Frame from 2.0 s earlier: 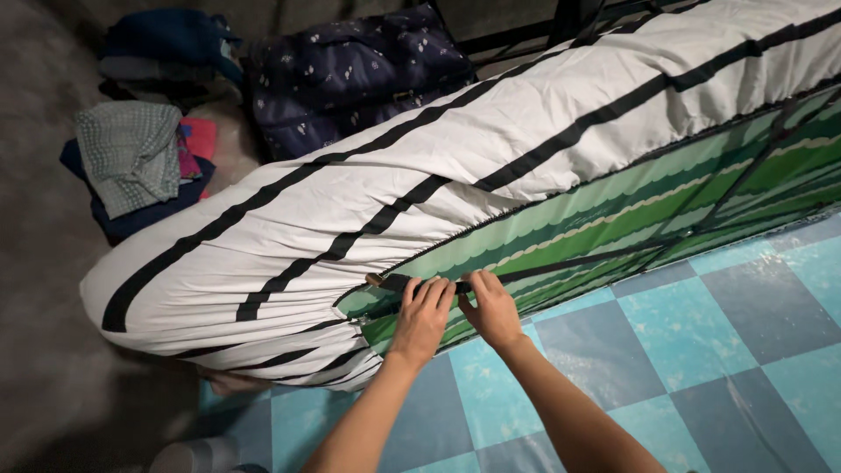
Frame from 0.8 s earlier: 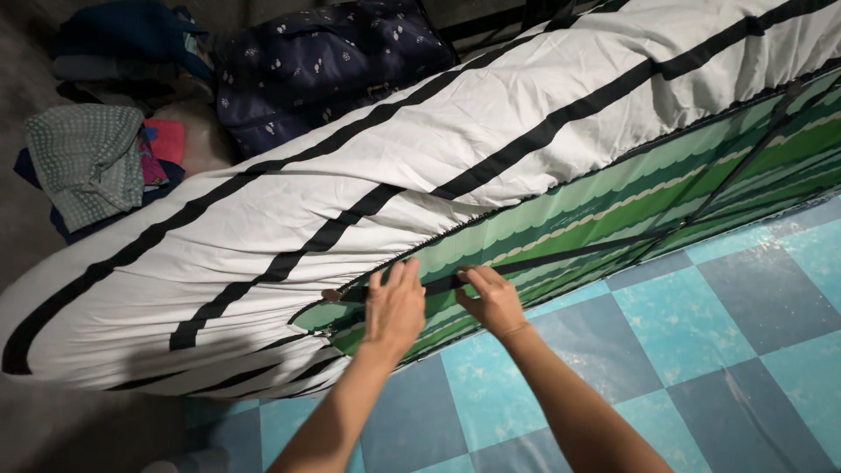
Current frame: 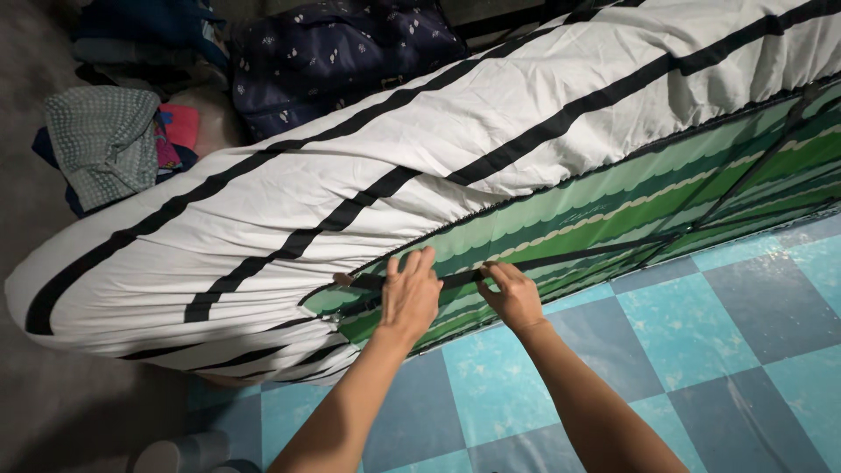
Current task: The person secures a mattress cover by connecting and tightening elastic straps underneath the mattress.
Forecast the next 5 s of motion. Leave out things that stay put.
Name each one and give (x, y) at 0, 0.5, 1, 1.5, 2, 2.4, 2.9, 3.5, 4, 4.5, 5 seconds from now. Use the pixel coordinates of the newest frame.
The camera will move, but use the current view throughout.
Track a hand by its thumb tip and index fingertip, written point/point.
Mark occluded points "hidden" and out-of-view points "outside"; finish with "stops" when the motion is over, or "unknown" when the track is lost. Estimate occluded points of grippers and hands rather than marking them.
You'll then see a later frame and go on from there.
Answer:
black elastic strap harness with metal clips: (506, 267) (520, 264) (542, 239) (542, 239) (478, 265) (475, 268) (476, 270) (466, 277) (463, 284) (655, 192) (655, 192)
left hand: (441, 285)/(431, 280) (437, 319)/(461, 297) (451, 331)/(450, 313) (430, 319)/(434, 323) (447, 284)/(445, 283) (447, 284)/(444, 285) (452, 286)/(448, 283) (441, 284)/(446, 287) (424, 287)/(431, 294) (446, 279)/(454, 281) (535, 248)/(541, 246)
right hand: (482, 281)/(484, 270) (482, 288)/(485, 260) (505, 313)/(507, 302) (470, 314)/(481, 312) (460, 275)/(461, 277) (460, 276)/(462, 279) (464, 275)/(464, 277) (463, 277)/(465, 279) (474, 275)/(485, 276) (488, 276)/(497, 271) (654, 258)/(647, 249)

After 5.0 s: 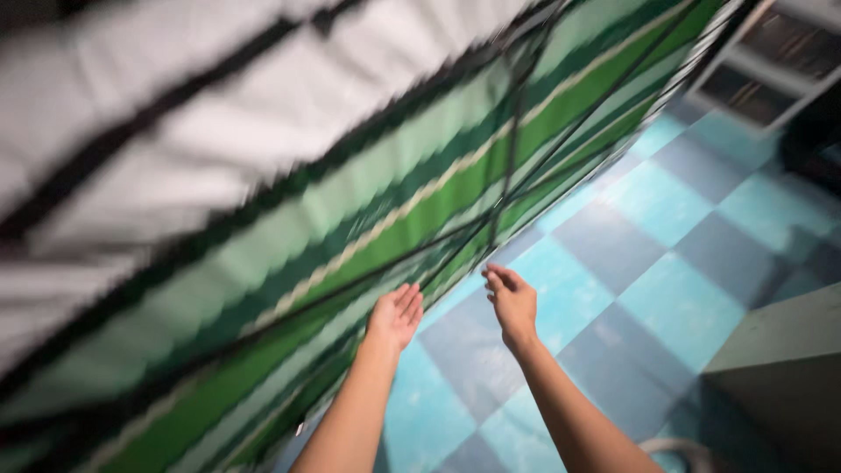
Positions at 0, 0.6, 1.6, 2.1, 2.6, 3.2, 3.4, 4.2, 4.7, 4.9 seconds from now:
black elastic strap harness with metal clips: (497, 210) (497, 210) (475, 205) (476, 206) (471, 211) (474, 223) (472, 219) (473, 221) (476, 222) (471, 228)
left hand: (400, 291)/(407, 286) (488, 174)/(477, 171) (486, 213)/(474, 213) (491, 208)/(485, 211) (482, 211)/(477, 225) (489, 232)/(480, 235) (483, 224)/(475, 234) (486, 228)/(479, 234) (486, 235)/(479, 241) (478, 257)/(474, 263)
right hand: (491, 274)/(487, 266) (599, 194)/(592, 187) (486, 230)/(498, 211) (488, 220)/(492, 211) (483, 229)/(491, 216) (487, 237)/(491, 226) (485, 238)/(492, 227) (482, 243)/(490, 234) (518, 253)/(521, 245) (522, 263)/(525, 258)

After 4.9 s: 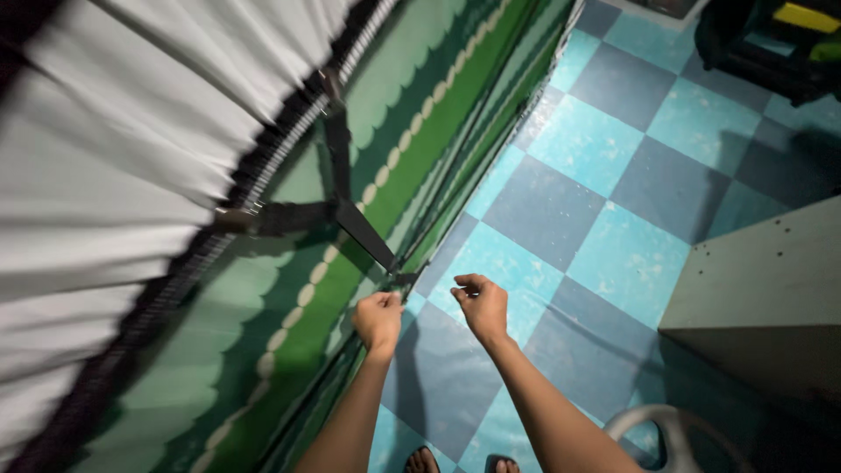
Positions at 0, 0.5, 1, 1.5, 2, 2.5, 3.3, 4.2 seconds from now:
black elastic strap harness with metal clips: (381, 255) (370, 263) (371, 271) (373, 269) (360, 269) (363, 270) (364, 267) (393, 301)
left hand: (399, 292)/(396, 299) (386, 284)/(374, 279) (383, 280)/(382, 279) (389, 279)/(380, 283) (386, 268)/(371, 278) (379, 268)/(364, 283) (377, 266)/(373, 269) (476, 194)/(485, 189)
right hand: (454, 289)/(458, 279) (396, 300)/(405, 280) (388, 285)/(396, 270) (393, 286)/(394, 281) (392, 278)/(388, 275) (386, 271)/(386, 265) (395, 283)/(398, 265) (633, 210)/(628, 202)

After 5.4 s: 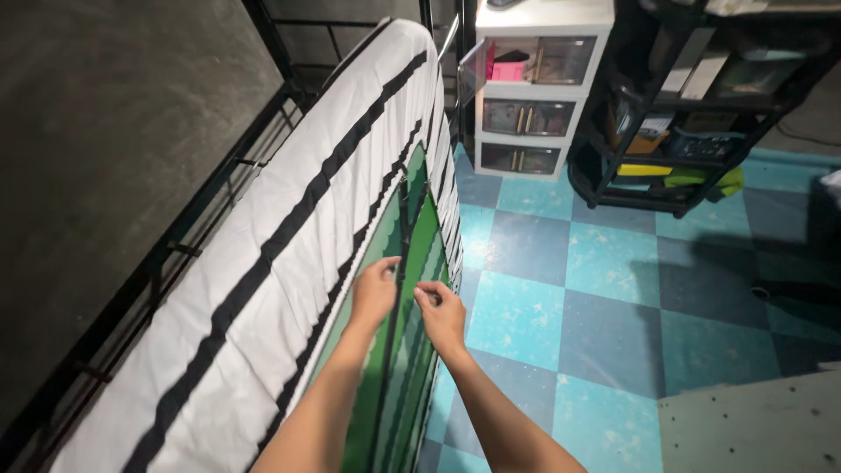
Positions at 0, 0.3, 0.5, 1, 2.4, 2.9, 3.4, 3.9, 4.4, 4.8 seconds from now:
black elastic strap harness with metal clips: (401, 263) (401, 240) (395, 229) (396, 174) (396, 174) (396, 174) (393, 155) (391, 169) (389, 161) (388, 172)
left hand: (389, 270)/(397, 258) (396, 261)/(401, 249) (393, 260)/(395, 251) (392, 219)/(399, 221) (388, 218)/(379, 217) (376, 237)/(369, 243) (366, 203)/(372, 207) (371, 203)/(376, 205) (364, 203)/(370, 210) (365, 209)/(369, 213)
right hand: (418, 291)/(421, 287) (401, 269)/(406, 267) (412, 261)/(418, 254) (475, 162)/(469, 161) (413, 118)/(405, 122) (408, 132)/(397, 133) (393, 165)/(382, 165) (383, 183)/(377, 182) (387, 175)/(380, 177) (387, 188)/(383, 189)

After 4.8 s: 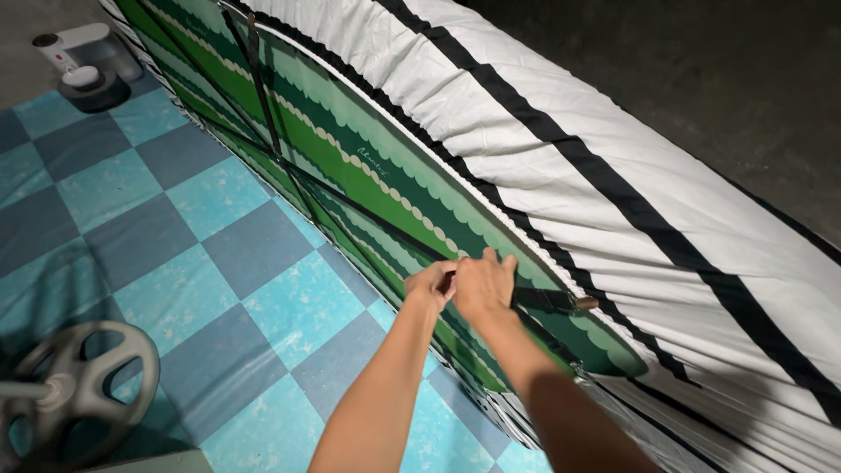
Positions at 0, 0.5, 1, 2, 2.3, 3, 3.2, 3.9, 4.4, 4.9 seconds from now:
black elastic strap harness with metal clips: (431, 254) (448, 269) (467, 269) (491, 293) (488, 286) (494, 278) (496, 277) (503, 280) stops
left hand: (458, 259)/(454, 264) (443, 252)/(434, 261) (513, 278)/(506, 268) (512, 289)/(514, 285) (511, 277)/(519, 270) (509, 265)/(517, 261) (513, 260)/(522, 259) (525, 263)/(528, 264) (519, 267)/(524, 265) (527, 272)/(530, 269)
right hand: (464, 286)/(467, 283) (478, 303)/(474, 297) (526, 313)/(533, 305) (582, 312)/(572, 286) (580, 284)/(574, 263) (564, 284)/(553, 263) (563, 286)/(552, 265) (564, 289)/(553, 267) (560, 284)/(547, 262) (562, 283)/(553, 269)

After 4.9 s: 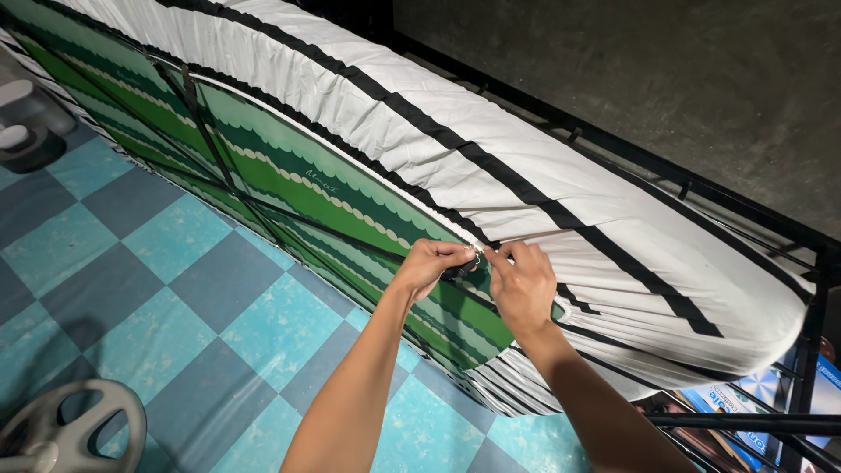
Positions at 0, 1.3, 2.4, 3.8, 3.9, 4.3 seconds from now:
black elastic strap harness with metal clips: (444, 269) (426, 268) (445, 284) (442, 291) stops
left hand: (469, 256)/(473, 254) (493, 318)/(493, 313) (506, 316)/(494, 324) (492, 335)/(492, 332) stops
right hand: (495, 260)/(485, 249) (534, 323)/(522, 312) (517, 339)/(526, 342) (519, 342)/(520, 346) (517, 342)/(517, 348) (520, 338)/(522, 336)

